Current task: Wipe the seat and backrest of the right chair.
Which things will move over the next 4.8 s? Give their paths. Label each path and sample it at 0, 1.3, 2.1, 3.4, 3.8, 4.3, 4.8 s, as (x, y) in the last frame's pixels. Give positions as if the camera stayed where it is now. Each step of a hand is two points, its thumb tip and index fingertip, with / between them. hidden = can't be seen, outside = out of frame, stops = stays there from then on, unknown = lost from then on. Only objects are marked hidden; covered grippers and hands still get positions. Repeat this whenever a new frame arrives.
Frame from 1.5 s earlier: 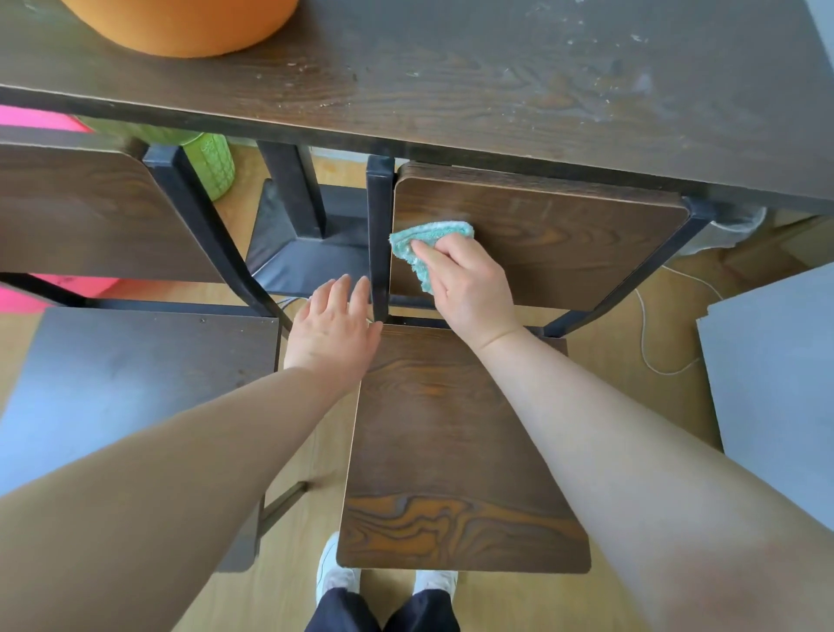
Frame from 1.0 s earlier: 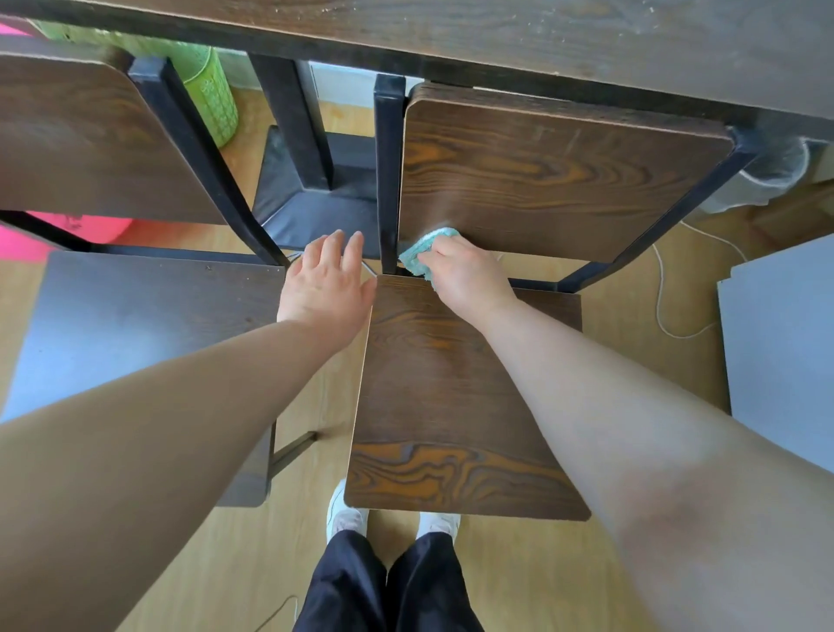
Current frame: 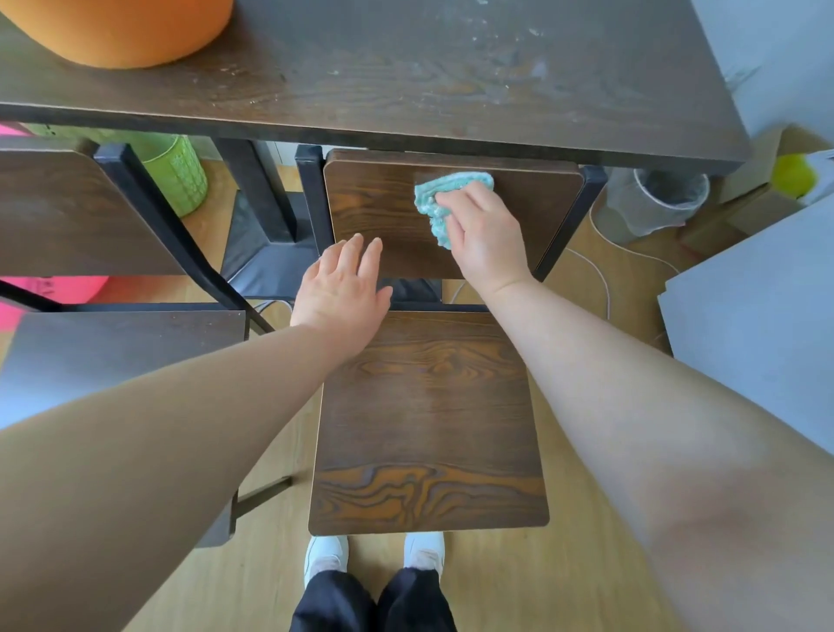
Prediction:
teal striped cleaning cloth: (444, 198) (439, 188) (408, 245) (511, 179) (476, 254) (473, 284) (547, 197)
left hand: (386, 282)/(371, 235) (367, 299)/(351, 255) (357, 303)/(342, 265) (442, 261)/(429, 213) (422, 297)/(410, 256) (418, 307)/(405, 264) (462, 281)/(448, 236)
right hand: (445, 218)/(446, 193) (443, 209)/(442, 189) (416, 271)/(412, 251) (524, 194)/(515, 181) (487, 275)/(482, 260) (488, 289)/(477, 283) (560, 207)/(554, 196)

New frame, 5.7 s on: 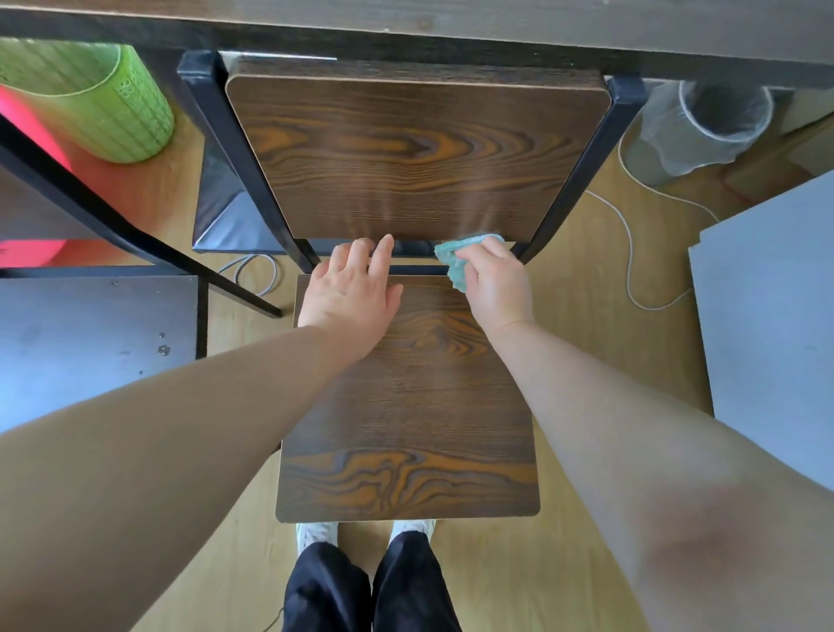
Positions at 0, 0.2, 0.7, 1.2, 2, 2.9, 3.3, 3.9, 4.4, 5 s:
teal striped cleaning cloth: (459, 255) (472, 257) (619, 124) (555, 197) (488, 302) (387, 391) (388, 384) (415, 348) (423, 377) (422, 395)
left hand: (395, 279)/(381, 230) (400, 285)/(383, 232) (455, 259)/(439, 197) (441, 282)/(429, 227) (375, 322)/(365, 279) (375, 363)/(378, 362) (365, 354)/(371, 359) (359, 321)/(368, 324) (376, 390)/(382, 387) (332, 389)/(332, 364)
right hand: (468, 266)/(463, 253) (486, 264)/(476, 255) (636, 148)/(629, 120) (572, 215)/(560, 205) (501, 301)/(493, 293) (399, 391)/(394, 376) (410, 387)/(404, 372) (467, 355)/(461, 343) (475, 403)/(462, 401) (461, 398)/(474, 420)

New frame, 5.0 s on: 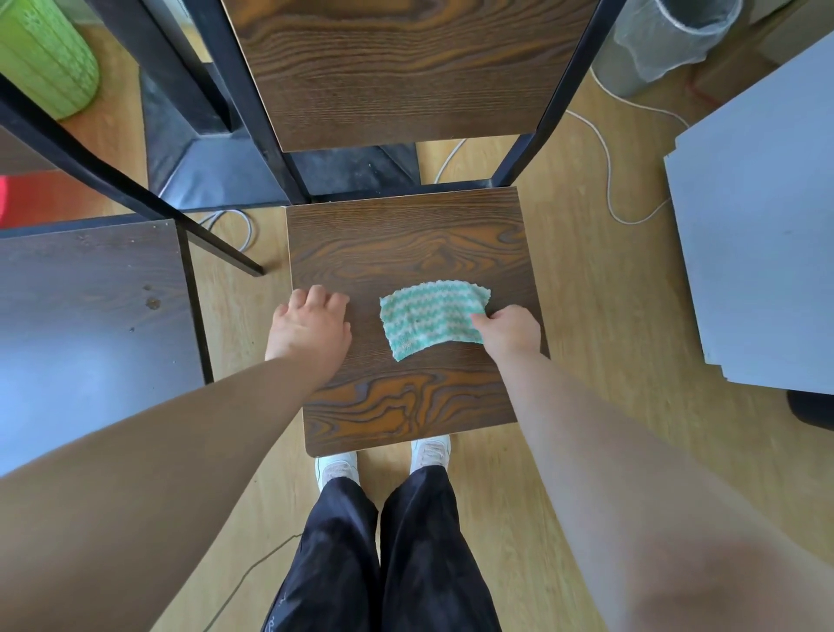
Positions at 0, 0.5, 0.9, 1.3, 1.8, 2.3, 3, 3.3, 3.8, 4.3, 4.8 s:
teal striped cleaning cloth: (434, 317) (439, 319) (411, 316) (411, 320) (403, 319) (402, 309) (513, 104) (440, 138) (300, 167) (405, 212) (458, 184)
left hand: (345, 318)/(340, 294) (349, 322)/(337, 298) (346, 327)/(335, 301) (340, 321)/(328, 296) (326, 320)/(313, 296) (326, 321)/(314, 296) (308, 256)/(292, 235) (290, 253)/(275, 232) (235, 260)/(220, 241) (284, 263)/(269, 247) (316, 260)/(301, 242)
right hand: (474, 314)/(489, 333) (490, 315)/(493, 318) (413, 331)/(415, 317) (433, 317)/(431, 308) (425, 323)/(409, 311) (409, 316)/(413, 300) (524, 123)/(526, 98) (449, 151)/(448, 137) (319, 174)/(311, 162) (416, 214)/(411, 190) (465, 185)/(465, 161)

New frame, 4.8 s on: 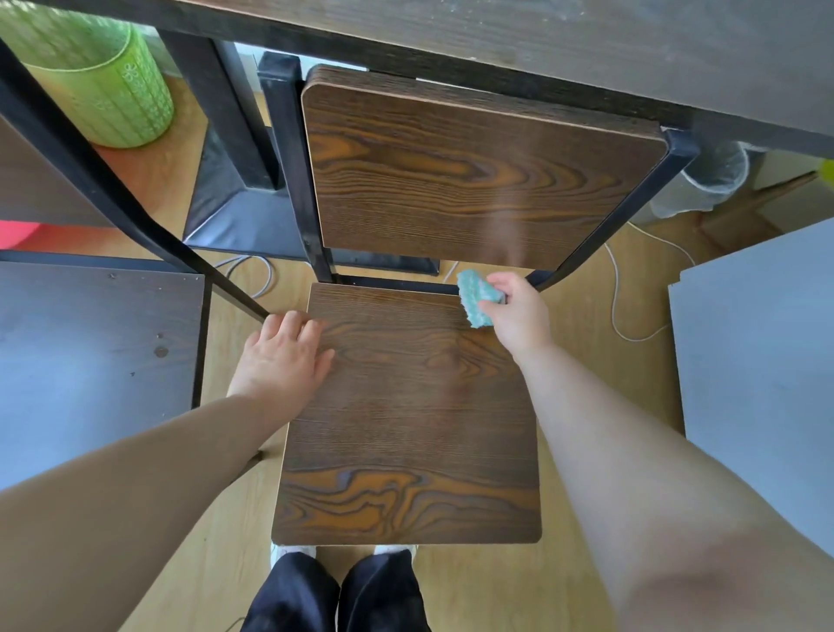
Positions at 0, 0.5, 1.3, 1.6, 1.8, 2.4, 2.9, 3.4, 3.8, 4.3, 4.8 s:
teal striped cleaning cloth: (477, 297) (464, 290) (464, 292) (454, 288) (429, 287) (351, 283) (351, 286) (329, 338) (465, 304) (326, 318) (291, 408)
left hand: (329, 348)/(319, 325) (330, 345)/(319, 326) (379, 307)/(366, 283) (391, 298)/(378, 269) (390, 300)/(377, 270) (326, 315)/(312, 288) (315, 325)/(301, 298) (308, 343)/(294, 313) (302, 341)/(291, 313) (274, 360)/(261, 329) (257, 392)/(246, 358)
right hand: (483, 301)/(487, 278) (478, 281)/(472, 270) (475, 285)/(465, 282) (467, 281)/(450, 287) (447, 280)/(427, 286) (359, 271)/(340, 271) (344, 277)/(342, 272) (332, 339)/(324, 342) (468, 303)/(476, 286) (334, 316)/(328, 297) (305, 409)/(292, 400)

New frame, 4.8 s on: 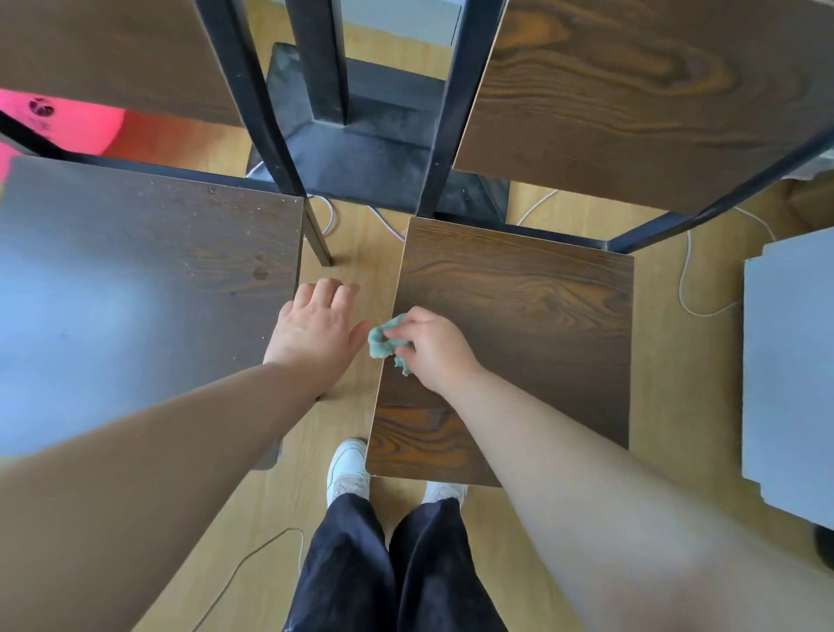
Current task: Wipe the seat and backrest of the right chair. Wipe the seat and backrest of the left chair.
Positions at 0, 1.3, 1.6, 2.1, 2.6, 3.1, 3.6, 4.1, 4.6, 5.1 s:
teal striped cleaning cloth: (387, 343) (410, 386) (413, 436) (579, 405) (495, 433) (368, 451) (316, 447) (453, 427) (325, 426) (68, 441)
left hand: (366, 320)/(351, 285) (391, 350)/(381, 310) (386, 384)/(375, 341) (382, 432)/(367, 383) (289, 445)/(280, 396) (139, 477)/(136, 425) (169, 471)/(166, 423) (265, 436)/(253, 389) (223, 438)/(203, 394) outside
right hand: (402, 345)/(388, 335) (425, 407)/(410, 381) (432, 450)/(414, 424) (595, 413)/(591, 392) (510, 440)/(507, 418) (378, 464)/(380, 436) (330, 457)/(336, 431) (467, 436)/(468, 414) (328, 432)/(327, 413) (86, 444)/(83, 437)

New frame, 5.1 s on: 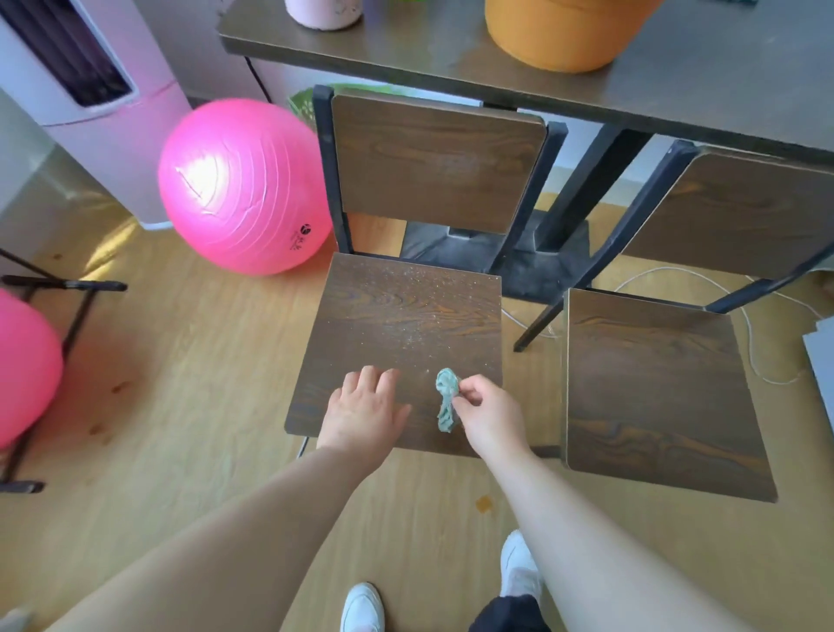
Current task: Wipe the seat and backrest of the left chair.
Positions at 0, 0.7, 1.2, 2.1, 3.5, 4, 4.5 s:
teal striped cleaning cloth: (447, 396) (407, 348) (403, 322) (398, 322) (378, 321) (383, 329) (423, 281)
left hand: (408, 400)/(394, 371) (396, 338)/(391, 335) (380, 306)/(379, 313) (359, 281)/(368, 281) (386, 296)/(396, 303) (362, 294)/(374, 300) (367, 283)/(376, 279)
right hand: (459, 398)/(455, 394) (418, 345)/(416, 341) (420, 320)/(417, 318) (441, 334)/(433, 334) (430, 323)/(418, 285) (411, 343)/(416, 339) (458, 295)/(463, 290)

